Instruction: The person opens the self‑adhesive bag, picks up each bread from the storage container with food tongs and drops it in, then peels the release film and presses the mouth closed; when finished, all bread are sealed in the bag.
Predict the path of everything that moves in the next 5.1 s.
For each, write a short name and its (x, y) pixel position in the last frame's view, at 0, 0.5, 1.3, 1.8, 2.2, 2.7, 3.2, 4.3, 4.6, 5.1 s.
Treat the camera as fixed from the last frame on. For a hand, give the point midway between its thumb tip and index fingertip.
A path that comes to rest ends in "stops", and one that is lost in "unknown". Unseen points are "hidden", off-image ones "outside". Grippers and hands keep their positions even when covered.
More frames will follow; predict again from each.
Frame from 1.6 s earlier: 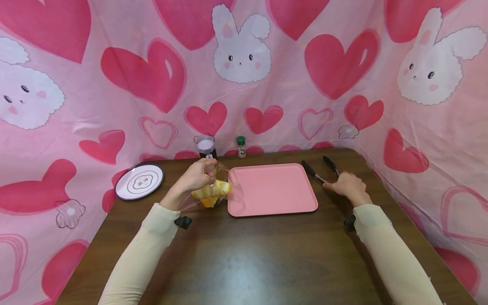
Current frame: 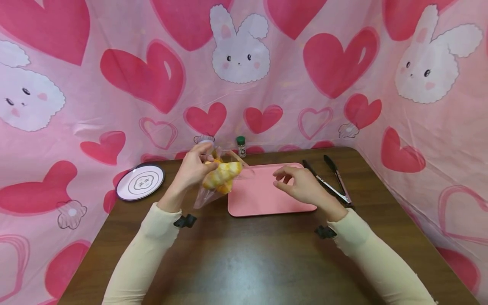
clear plastic bag of bread: (220, 177) (227, 178) (233, 182) (232, 181) (233, 182) (232, 182) (232, 181) (249, 178) (257, 180) (261, 180)
left hand: (214, 154) (222, 154) (233, 158) (235, 157) (237, 158) (235, 157) (235, 156) (232, 156) (230, 154) (228, 161)
right hand: (275, 182) (242, 191) (238, 177) (238, 175) (239, 175) (237, 180) (237, 182) (261, 159) (264, 154) (270, 151)

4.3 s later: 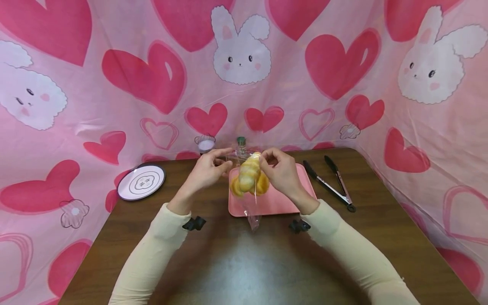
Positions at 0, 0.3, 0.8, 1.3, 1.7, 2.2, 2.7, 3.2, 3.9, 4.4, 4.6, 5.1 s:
clear plastic bag of bread: (249, 179) (256, 181) (261, 181) (262, 181) (257, 173) (249, 171) (245, 172) (254, 172) (252, 174) (252, 174) (251, 173) (246, 177)
left hand: (232, 157) (230, 154) (228, 161) (234, 164) (225, 155) (222, 146) (220, 148) (222, 151) (222, 150) (221, 146) stops
right hand: (261, 160) (264, 154) (270, 152) (274, 150) (284, 145) (286, 147) (280, 147) (288, 139) (288, 141) (288, 142) stops

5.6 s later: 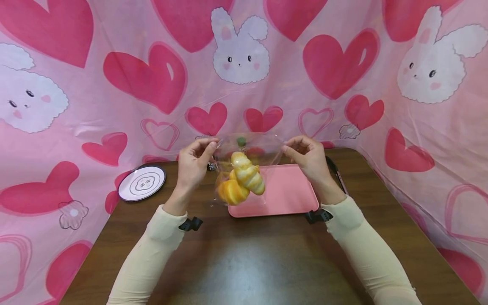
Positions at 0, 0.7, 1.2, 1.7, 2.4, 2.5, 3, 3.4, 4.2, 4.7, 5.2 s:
clear plastic bag of bread: (241, 177) (237, 178) (234, 187) (234, 192) (234, 198) stops
left hand: (215, 142) (214, 139) (227, 146) (231, 149) (239, 156) stops
right hand: (285, 147) (286, 145) (285, 145) (259, 154) (238, 155) stops

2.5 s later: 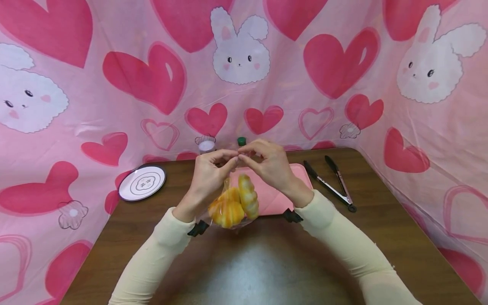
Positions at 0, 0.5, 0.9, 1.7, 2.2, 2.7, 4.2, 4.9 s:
right hand: (238, 156) (238, 157) (240, 156) (239, 157) (240, 158) (242, 157) (245, 156) (253, 142)

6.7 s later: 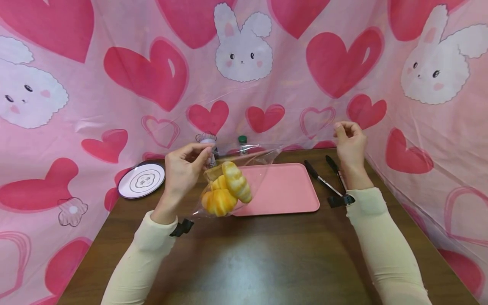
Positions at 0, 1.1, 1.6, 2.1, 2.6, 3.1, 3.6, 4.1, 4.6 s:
clear plastic bag of bread: (228, 187) (216, 190) (211, 188) (215, 190) (215, 191) (215, 192) (220, 191) (224, 191) (234, 185)
thin clear release film strip: (307, 138) (338, 165) (336, 193) (338, 196) (338, 196) (338, 197) (341, 194) (344, 190) (344, 190)
right hand: (339, 123) (356, 138) (342, 166) (342, 171) (344, 169) (334, 163) (294, 164) (264, 171) (268, 159)

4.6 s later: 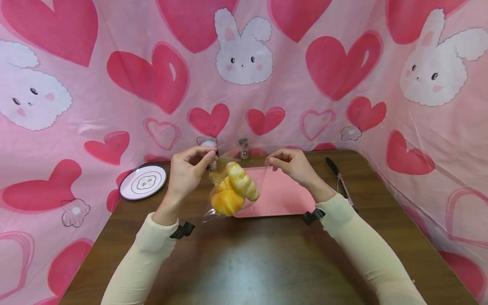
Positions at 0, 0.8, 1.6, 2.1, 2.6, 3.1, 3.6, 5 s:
clear plastic bag of bread: (234, 186) (259, 179) (248, 181) (249, 181) (250, 182) (250, 184) (248, 185) (256, 184)
left hand: (214, 153) (221, 162) (213, 155) (211, 154) (211, 155) (208, 159) (205, 161) (215, 168)
right hand: (268, 161) (279, 143) (280, 149) (283, 149) (286, 149) (287, 150) (289, 154) (284, 151)

